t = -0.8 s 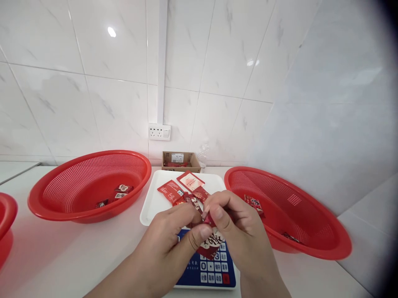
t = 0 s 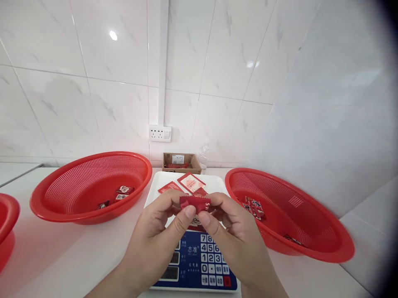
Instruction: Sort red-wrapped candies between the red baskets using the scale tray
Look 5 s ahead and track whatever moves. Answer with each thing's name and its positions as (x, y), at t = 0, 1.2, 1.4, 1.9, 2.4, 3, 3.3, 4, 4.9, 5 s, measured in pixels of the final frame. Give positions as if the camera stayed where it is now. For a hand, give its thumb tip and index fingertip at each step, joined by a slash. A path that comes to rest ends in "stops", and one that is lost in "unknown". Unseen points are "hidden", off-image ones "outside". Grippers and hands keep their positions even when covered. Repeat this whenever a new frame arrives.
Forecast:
red Sweet Sugar candy packet: (197, 211) (200, 208) (199, 212) (201, 212) (200, 208) (199, 207) (203, 211) (198, 213) (192, 200) (191, 200)
left hand: (194, 203)/(199, 206) (194, 199)/(189, 210) (192, 196)/(193, 214) (193, 196)/(195, 218) (190, 196)/(197, 213) (189, 199)/(193, 220) (199, 202)/(196, 225) (190, 195)/(187, 218) (184, 189)/(185, 212) (182, 188)/(183, 213)
right hand: (197, 208)/(197, 214) (210, 193)/(209, 208) (210, 195)/(207, 209) (202, 197)/(204, 223) (206, 196)/(201, 224) (202, 203)/(206, 234) (208, 193)/(209, 219) (202, 196)/(207, 218) stops

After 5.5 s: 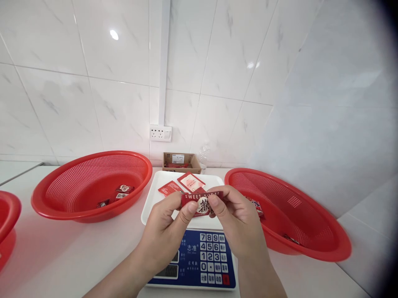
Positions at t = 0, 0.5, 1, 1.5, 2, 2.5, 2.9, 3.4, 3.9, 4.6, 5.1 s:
red Sweet Sugar candy packet: (202, 204) (200, 206) (203, 217) (199, 216) (205, 217) (204, 215) (203, 215) (203, 221) stops
left hand: (198, 199)/(204, 210) (201, 207)/(204, 198) (196, 217)/(201, 215) (204, 221)/(205, 214) (202, 220)/(206, 221) (195, 212)/(204, 217) (205, 218)/(208, 211) (205, 224)/(212, 222) (207, 224)/(206, 216) (204, 219)/(205, 218) (196, 215)/(198, 217)
right hand: (208, 191)/(205, 199) (203, 206)/(203, 200) (211, 221)/(212, 217) (206, 217)/(207, 213) (204, 223)/(205, 217) (208, 212)/(206, 217) (210, 217)/(208, 208) (213, 221)/(210, 224) (210, 224)/(209, 217) (208, 219)/(207, 219) (213, 217)/(212, 219)

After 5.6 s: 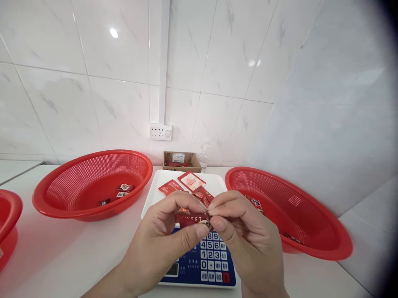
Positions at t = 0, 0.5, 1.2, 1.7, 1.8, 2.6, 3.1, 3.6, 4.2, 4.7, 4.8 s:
red Sweet Sugar candy packet: (200, 219) (202, 221) (204, 222) (204, 223) (204, 224) (201, 218) (201, 215) (205, 225) (207, 211) (209, 217) (210, 213)
left hand: (208, 225)/(206, 214) (204, 224)/(204, 218) (204, 225)/(206, 224) (198, 222)/(203, 224) (197, 220)/(202, 223) (184, 206)/(196, 205) (201, 220)/(193, 190) (201, 208)/(198, 216) (202, 203)/(193, 226) (209, 215)/(192, 235) (211, 217)/(198, 232)
right hand: (210, 216)/(211, 221) (212, 223)/(211, 224) (207, 225)/(210, 219) (210, 227)/(212, 228) (210, 228)/(211, 229) (211, 215)/(213, 217) (208, 212)/(208, 207) (210, 205)/(221, 229) (212, 196)/(221, 223) (212, 193)/(209, 215) (214, 191)/(210, 212)

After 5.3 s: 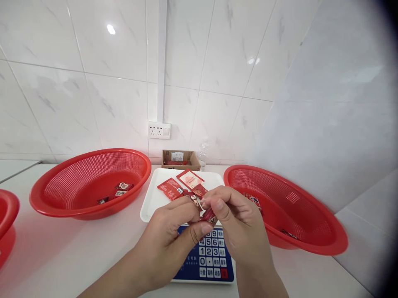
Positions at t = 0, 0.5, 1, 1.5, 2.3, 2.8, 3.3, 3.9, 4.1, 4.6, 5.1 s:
red Sweet Sugar candy packet: (208, 216) (204, 219) (205, 217) (201, 211) (193, 217) (192, 212) (195, 212) (196, 207) (196, 206) (199, 203) (200, 202)
left hand: (208, 220)/(194, 240) (210, 223)/(196, 235) (206, 219)/(188, 243) (198, 204)/(192, 227) (197, 198)/(194, 212) (191, 193)/(198, 200) (192, 194)/(192, 204) (189, 190)/(192, 209) (189, 189)/(196, 203) (194, 194)/(197, 215) (197, 195)/(202, 210)
right hand: (210, 196)/(205, 210) (210, 195)/(205, 207) (211, 198)/(204, 211) (214, 192)/(211, 205) (199, 196)/(202, 214) (191, 210)/(211, 229) (202, 197)/(207, 217) (204, 195)/(200, 212) (199, 195)/(191, 211) (197, 202)/(194, 222) (206, 190)/(196, 210)

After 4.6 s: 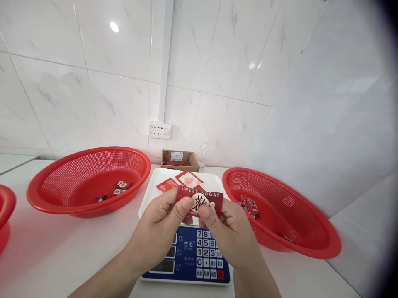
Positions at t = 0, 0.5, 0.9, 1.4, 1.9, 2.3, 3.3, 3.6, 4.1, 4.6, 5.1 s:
red Sweet Sugar candy packet: (200, 204) (201, 202) (199, 202) (200, 207) (190, 204) (191, 204) (192, 226) (195, 230) (189, 223) (189, 214) (209, 217)
left hand: (195, 194)/(198, 215) (198, 195)/(202, 211) (197, 193)/(201, 211) (197, 212)/(191, 232) (185, 207)/(177, 234) (188, 208)/(178, 234) (188, 237)/(171, 240) (190, 244)/(173, 247) (186, 228)/(165, 243) (192, 217)/(172, 244) (201, 221)/(190, 234)
right hand: (198, 203)/(194, 223) (207, 191)/(197, 210) (205, 188)/(202, 209) (209, 199)/(210, 184) (196, 232)/(190, 219) (201, 239)/(194, 225) (205, 231)/(195, 239) (209, 230)/(200, 246) (206, 233)/(193, 238) (215, 231)/(207, 231) (214, 209)/(213, 219)

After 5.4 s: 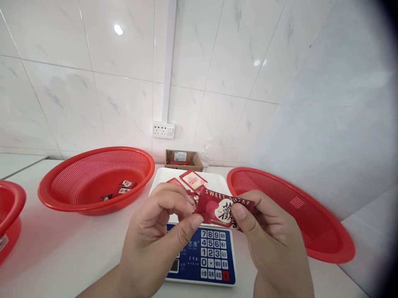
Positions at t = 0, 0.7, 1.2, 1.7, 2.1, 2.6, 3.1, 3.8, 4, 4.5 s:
red Sweet Sugar candy packet: (223, 209) (223, 210) (223, 210) (224, 212) (224, 212) (223, 212) (218, 213) (206, 207) stops
left hand: (197, 215)/(194, 218) (197, 213)/(195, 229) (198, 213)/(194, 227) (201, 219)/(193, 223) (205, 220)/(198, 227) (202, 217)/(193, 228) (191, 204)/(191, 205) (208, 206)/(208, 200) (207, 205)/(211, 199) (207, 207)/(211, 204)
right hand: (231, 202)/(231, 216) (230, 200)/(229, 216) (231, 201)/(229, 215) (232, 202)/(230, 216) (233, 204)/(230, 216) (231, 203)/(228, 215) (226, 203)/(226, 219) (215, 199)/(211, 207) (214, 203)/(211, 208) (211, 205)/(212, 211)

